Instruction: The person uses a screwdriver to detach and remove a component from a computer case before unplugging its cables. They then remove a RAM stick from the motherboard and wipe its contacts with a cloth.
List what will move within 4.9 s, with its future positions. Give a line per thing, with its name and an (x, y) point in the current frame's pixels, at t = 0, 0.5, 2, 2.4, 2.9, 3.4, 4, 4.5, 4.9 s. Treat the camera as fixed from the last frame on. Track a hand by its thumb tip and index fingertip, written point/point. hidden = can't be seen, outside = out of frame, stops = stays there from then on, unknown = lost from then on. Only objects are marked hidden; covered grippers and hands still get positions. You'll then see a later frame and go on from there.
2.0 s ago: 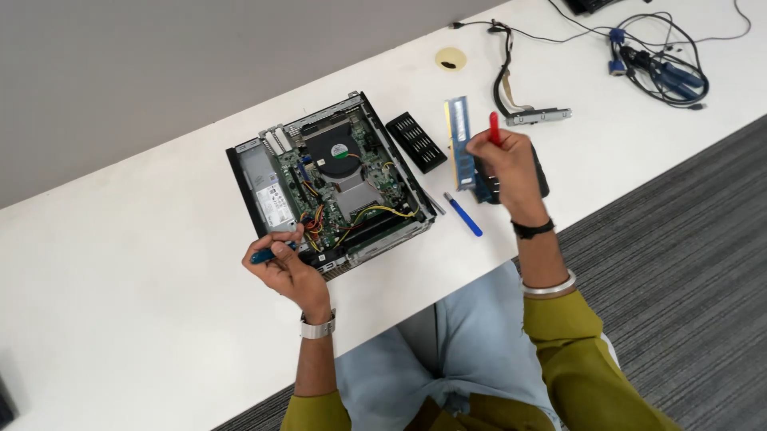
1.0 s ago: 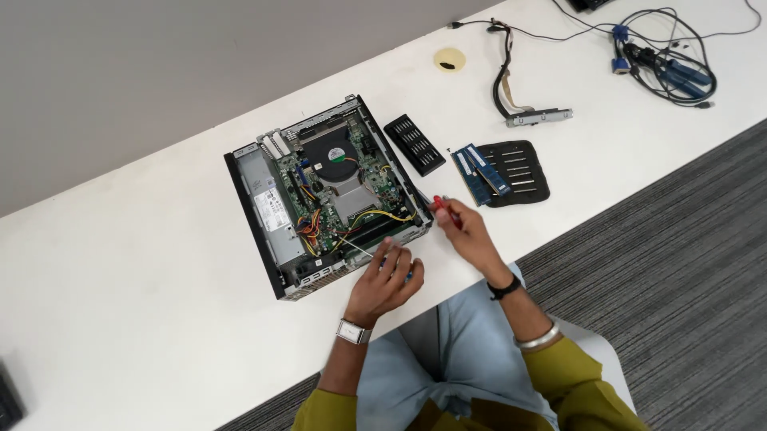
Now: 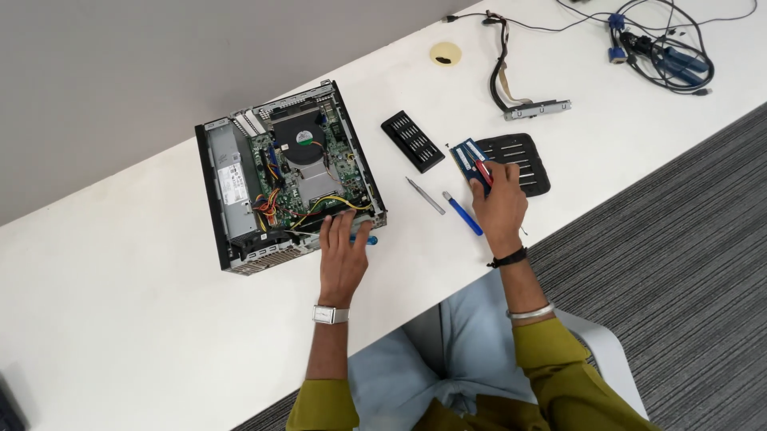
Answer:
red-handled screwdriver: (488, 180) (495, 172) (413, 260) (417, 254) (421, 257) (424, 252) (420, 254) stops
teal-handled screwdriver: (366, 239) (379, 259) (380, 245) stops
blue RAM stick: (482, 164) (483, 166) (357, 273) stops
left hand: (357, 238)/(367, 221) (389, 266)/(380, 248) (348, 257)/(357, 255) (349, 259)/(358, 255) (350, 262)/(357, 250) stops
right hand: (473, 182)/(487, 166) (481, 181)/(497, 159) (417, 255)/(412, 254) (419, 256)/(413, 253) (423, 254)/(419, 253) (425, 255)/(421, 255) (424, 252)/(419, 251) (426, 261)/(432, 255) (421, 264)/(421, 258)

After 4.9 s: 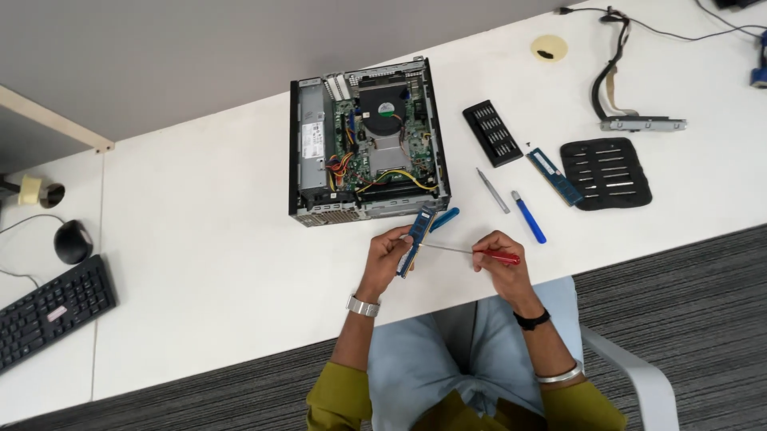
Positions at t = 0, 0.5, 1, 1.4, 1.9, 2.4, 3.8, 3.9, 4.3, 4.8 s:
red-handled screwdriver: (477, 253) (478, 255) (486, 248) (482, 250) (482, 250) (484, 252) (484, 254) (475, 261) (474, 266) (468, 274)
right hand: (476, 257)/(477, 251) (478, 258)/(479, 253) (488, 249)/(488, 245) (484, 248)/(485, 246) (484, 250)/(485, 248) (483, 255)/(486, 249) (487, 254)/(491, 251) (473, 267)/(477, 265) (478, 264)/(482, 262) (468, 275)/(473, 272)

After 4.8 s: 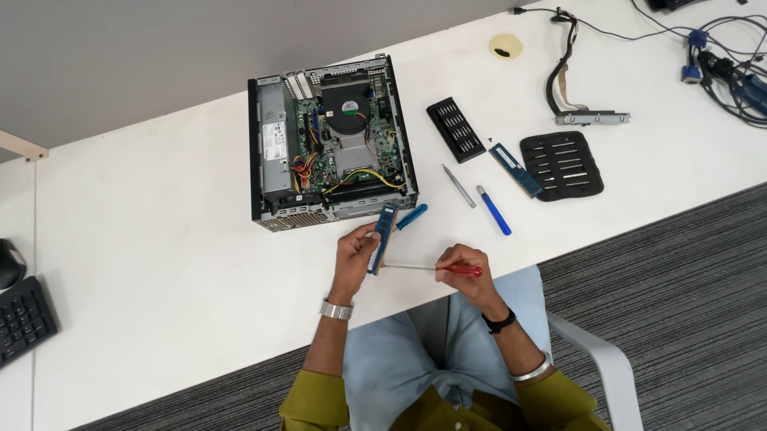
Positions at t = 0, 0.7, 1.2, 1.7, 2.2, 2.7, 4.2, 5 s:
right hand: (440, 269)/(445, 266) (436, 274)/(438, 269) (442, 264)/(445, 261) (439, 269)/(442, 266) (434, 274)/(437, 269) (438, 268)/(440, 264) (454, 254)/(456, 251) (441, 262)/(446, 261)

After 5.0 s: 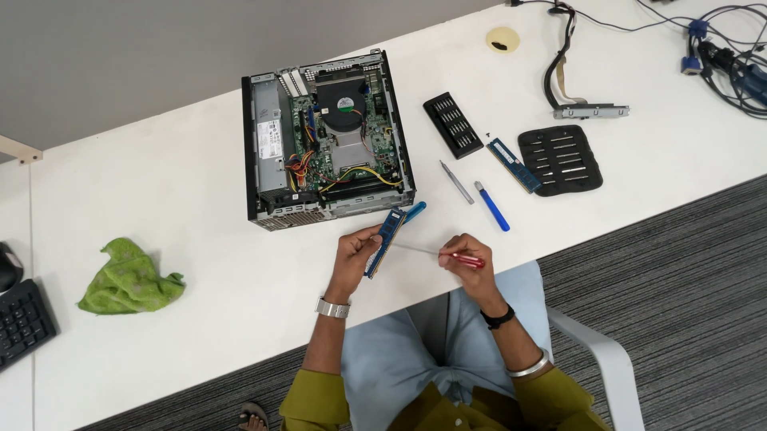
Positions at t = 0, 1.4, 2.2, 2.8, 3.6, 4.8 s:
red-handled screwdriver: (443, 254) (436, 264) (443, 263) (446, 263) (460, 250) (457, 252)
left hand: (381, 238)/(389, 225) (376, 236)/(375, 215) (387, 235)/(387, 213) (388, 238)/(389, 217) (392, 239)/(394, 221) (392, 242)/(395, 224)
right hand: (439, 260)/(444, 259) (435, 270)/(438, 266) (438, 270)/(443, 267) (449, 262)/(453, 258) (462, 250)/(453, 249) (453, 261)/(444, 262)

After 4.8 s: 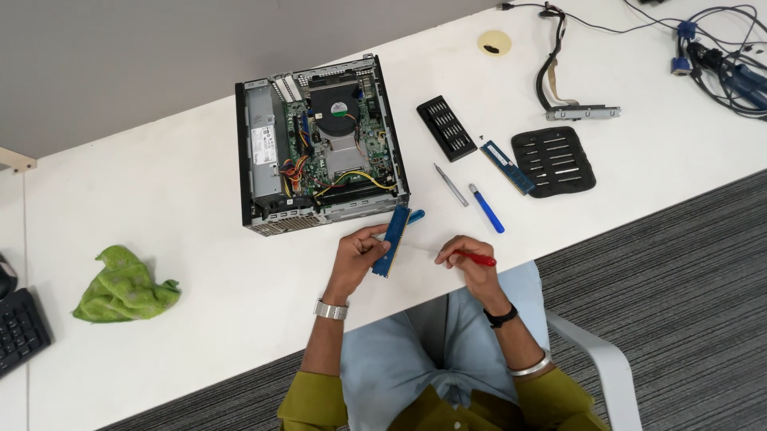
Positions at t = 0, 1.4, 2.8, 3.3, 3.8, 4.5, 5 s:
red-handled screwdriver: (453, 253) (445, 260) (445, 263) (437, 270) (446, 264) (441, 262) (439, 270)
right hand: (449, 262)/(439, 263) (440, 271)/(431, 272) (445, 265)/(433, 260) (435, 278)/(424, 277) (445, 264)/(435, 260) (434, 275)/(425, 273) (441, 267)/(432, 266)

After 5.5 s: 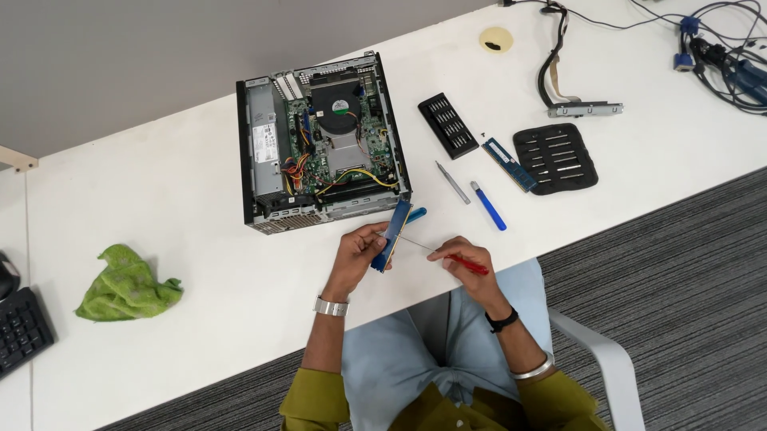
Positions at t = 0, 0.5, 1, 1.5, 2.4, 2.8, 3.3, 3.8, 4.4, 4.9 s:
red-handled screwdriver: (447, 255) (449, 257) (466, 247) (455, 247) (454, 241) (451, 248) (451, 238) (450, 246) (452, 239) (454, 242)
left hand: (386, 238)/(393, 224) (385, 238)/(392, 225) (384, 238)/(392, 226) (378, 244)/(383, 237) (387, 245)/(391, 218) stops
right hand: (445, 265)/(435, 262) (444, 270)/(433, 267) (457, 254)/(447, 247) (452, 249)/(442, 246) (451, 246)/(441, 242) (451, 253)/(440, 248) (445, 248)/(438, 241) (449, 249)/(440, 247) (451, 247)/(441, 237) (450, 251)/(441, 248)

